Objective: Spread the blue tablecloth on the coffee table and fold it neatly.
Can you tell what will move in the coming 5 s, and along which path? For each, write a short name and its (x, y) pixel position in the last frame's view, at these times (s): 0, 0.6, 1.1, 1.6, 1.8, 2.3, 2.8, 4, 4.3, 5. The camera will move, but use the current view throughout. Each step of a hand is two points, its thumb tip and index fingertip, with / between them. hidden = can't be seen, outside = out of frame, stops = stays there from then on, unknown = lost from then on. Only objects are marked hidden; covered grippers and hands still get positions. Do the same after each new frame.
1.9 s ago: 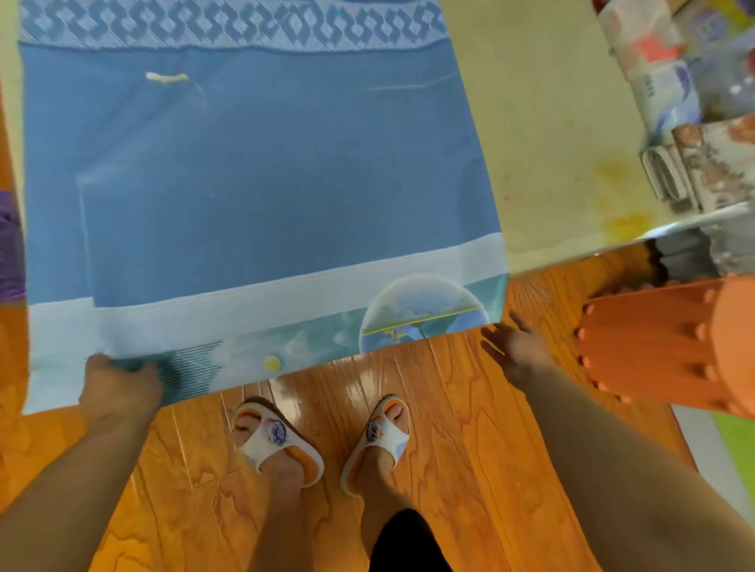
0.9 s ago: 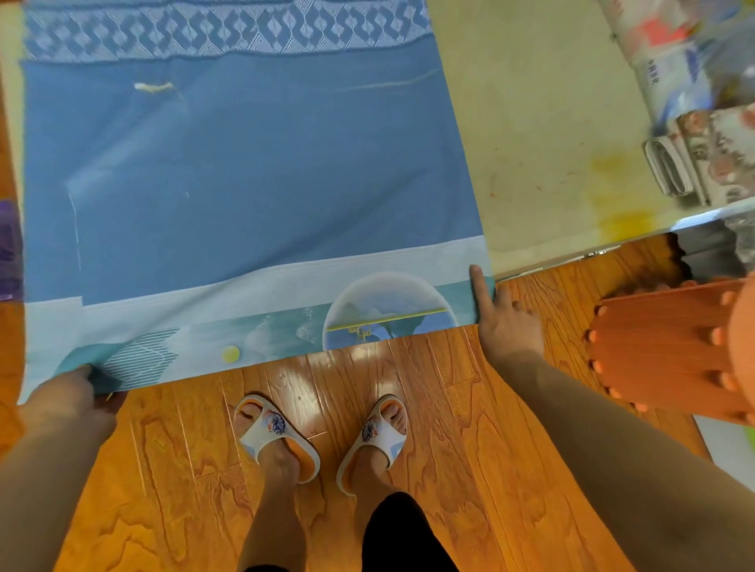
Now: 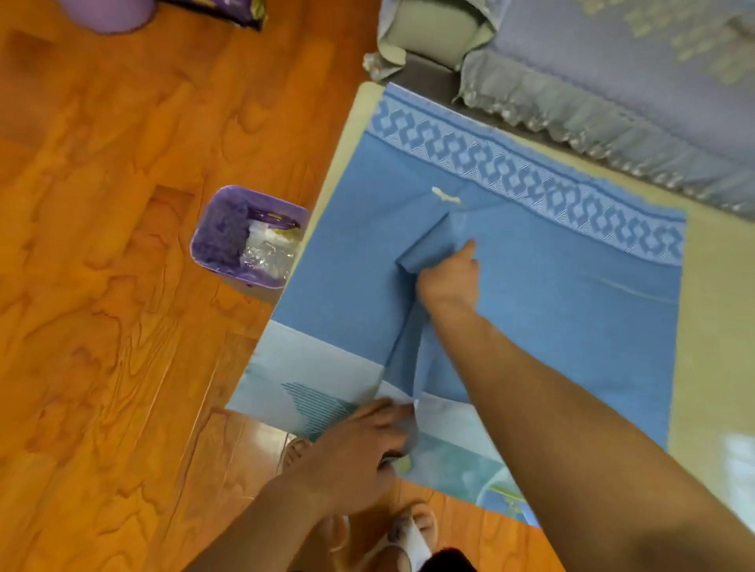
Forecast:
blue patterned tablecloth: (490, 301) (493, 296) (469, 300) (480, 297) (480, 300) (489, 287) (470, 297) (481, 292) (473, 292) (478, 309)
left hand: (392, 456)/(405, 452) (418, 459)/(420, 464) (494, 501)/(476, 503) (474, 504)/(454, 512) (436, 497)/(414, 512) (290, 379)/(275, 385) (260, 378)/(268, 386) (243, 379)/(236, 379) (248, 395)/(242, 387) (243, 407)/(236, 408)
right hand: (433, 267)/(475, 241) (482, 247)/(471, 243) (702, 426)/(698, 413) (672, 444)/(677, 473) (716, 445)/(701, 441) (503, 57)/(489, 87) (427, 330)/(444, 304) (432, 329)/(445, 297) (443, 369)/(449, 353) (412, 456)/(407, 469)

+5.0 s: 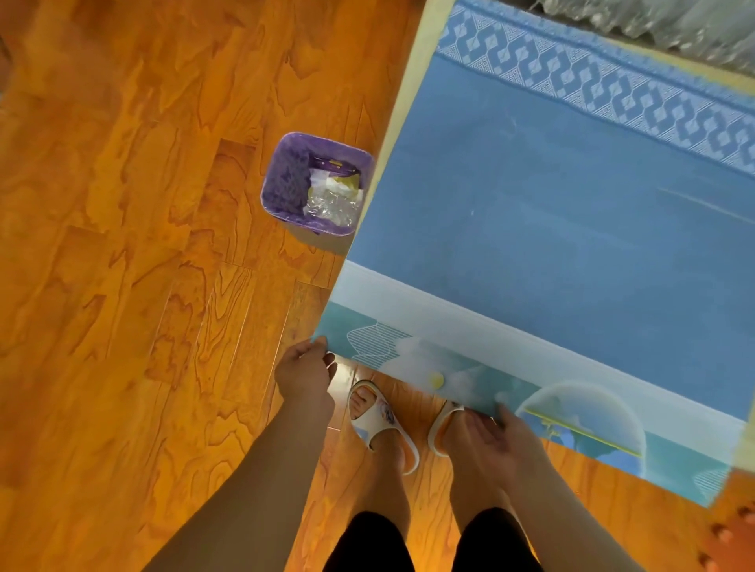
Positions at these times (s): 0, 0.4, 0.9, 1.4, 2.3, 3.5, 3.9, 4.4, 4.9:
blue patterned tablecloth: (564, 248) (565, 246) (565, 247) (563, 241) outside outside outside outside outside
left hand: (325, 342)/(319, 343) (323, 344)/(317, 345) (325, 341)/(313, 335) (375, 332)/(388, 342) (509, 429)/(516, 412) outside (600, 399)/(569, 379) (657, 490)/(636, 465) (672, 160)/(642, 167)
right hand: (485, 394)/(478, 407) (505, 411)/(499, 407) (510, 411)/(502, 408) (641, 445)/(628, 437) outside outside outside outside outside

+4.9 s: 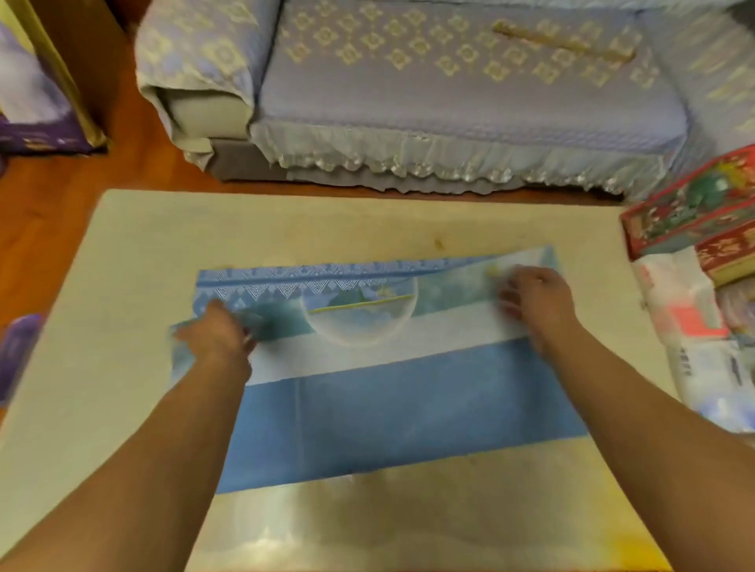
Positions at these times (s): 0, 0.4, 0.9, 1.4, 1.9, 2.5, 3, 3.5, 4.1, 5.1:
blue patterned tablecloth: (383, 377) (363, 373) (380, 368) (381, 353) (381, 351) (367, 351) (382, 347) (376, 340) (386, 344) (370, 347)
left hand: (221, 302)/(225, 305) (296, 339)/(287, 318) (276, 295)/(270, 297) (282, 271)/(279, 270) (281, 262)/(288, 265) (397, 319)/(386, 291) (397, 317)/(385, 287) (399, 318)/(385, 289) (338, 415)/(315, 387) (195, 421)/(161, 424)
right hand: (513, 269)/(507, 279) (516, 353)/(533, 334) (467, 290)/(457, 273) (468, 258)/(470, 261) (477, 262)/(473, 260) (475, 261)/(473, 250) (503, 277)/(520, 255) (509, 379)/(519, 345) (515, 377)/(523, 344) (328, 403)/(338, 368)

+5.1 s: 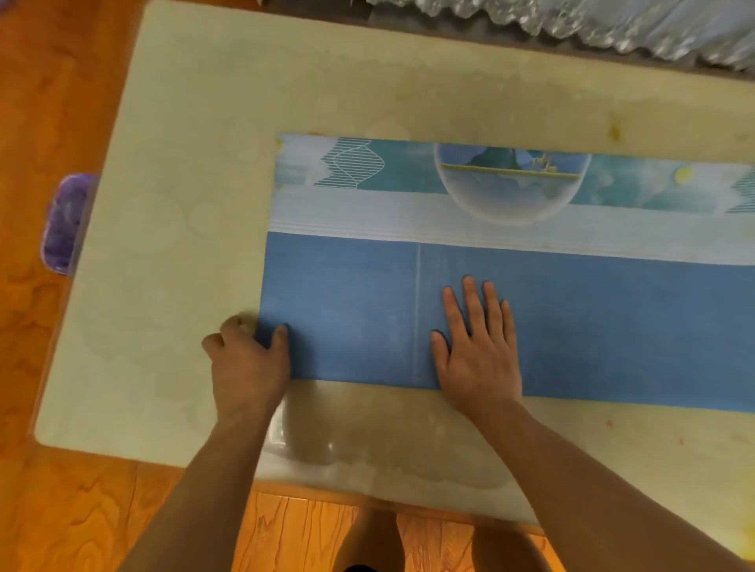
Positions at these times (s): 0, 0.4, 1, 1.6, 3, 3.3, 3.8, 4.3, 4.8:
blue patterned tablecloth: (513, 271) (509, 274) (705, 279) (646, 287) (657, 283) (606, 343) (521, 406) (519, 410) (510, 400)
left hand: (284, 330)/(243, 326) (275, 336)/(280, 339) outside (589, 402)/(555, 350) (599, 354)/(583, 345) (523, 410)/(504, 397) (463, 468)/(443, 410) (450, 380)/(432, 322) (466, 339)/(444, 294)
right hand: (441, 331)/(456, 290) (437, 334)/(451, 291) outside outside outside outside/(712, 447) (627, 537)/(621, 523) (640, 472)/(669, 440) (595, 311)/(615, 272)

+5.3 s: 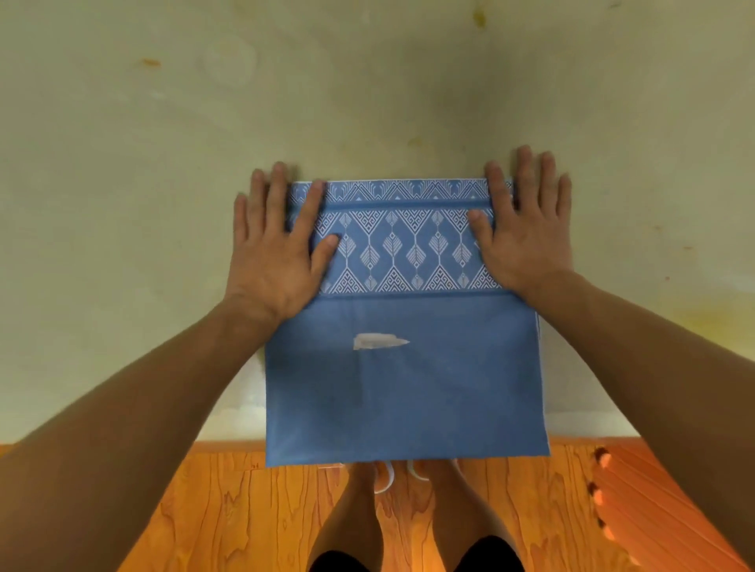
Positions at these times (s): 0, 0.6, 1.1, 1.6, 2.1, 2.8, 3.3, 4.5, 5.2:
blue patterned tablecloth: (401, 318) (402, 315) (402, 314) (399, 314) (397, 311) (400, 248) (402, 249) (394, 249) (405, 301)
left hand: (328, 236)/(312, 187) (268, 390)/(308, 341) (269, 395)/(308, 361) (280, 387)/(334, 339) (274, 363)/(310, 327) (272, 228)/(260, 254) (261, 202)/(274, 186) (268, 195)/(268, 206) (225, 417)/(260, 396)
right hand: (479, 208)/(500, 164) (524, 336)/(507, 301) (524, 348)/(506, 307) (526, 356)/(506, 307) (547, 373)/(519, 314) (532, 246)/(539, 252) (534, 189)/(539, 183) (494, 187)/(501, 180) (572, 408)/(574, 394)

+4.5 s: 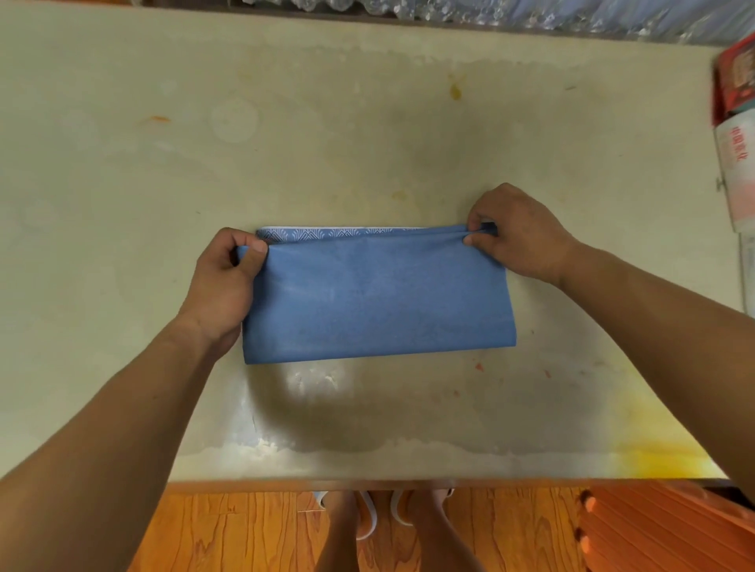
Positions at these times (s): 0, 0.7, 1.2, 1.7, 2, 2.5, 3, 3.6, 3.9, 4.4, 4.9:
blue patterned tablecloth: (377, 292) (385, 344) (387, 352) (388, 357) (385, 356) (384, 346) (390, 333) (384, 292) (383, 288) (380, 284) (378, 281)
left hand: (263, 241)/(262, 252) (209, 454)/(245, 433) (263, 487)/(307, 451) (291, 490)/(317, 455) (290, 496)/(331, 458) (298, 455)/(334, 431) (307, 418)/(315, 419) (263, 306)/(260, 318) (249, 291)/(249, 309) (261, 287)/(246, 281) (356, 292)/(338, 245)
right hand: (469, 238)/(475, 233) (537, 447)/(541, 433) (539, 474)/(531, 465) (372, 443)/(353, 385) (416, 455)/(411, 398) (501, 512)/(458, 412) (517, 400)/(499, 359) (494, 304)/(493, 323) (501, 293)/(508, 319) (494, 276)/(497, 289) (502, 275)/(519, 259)

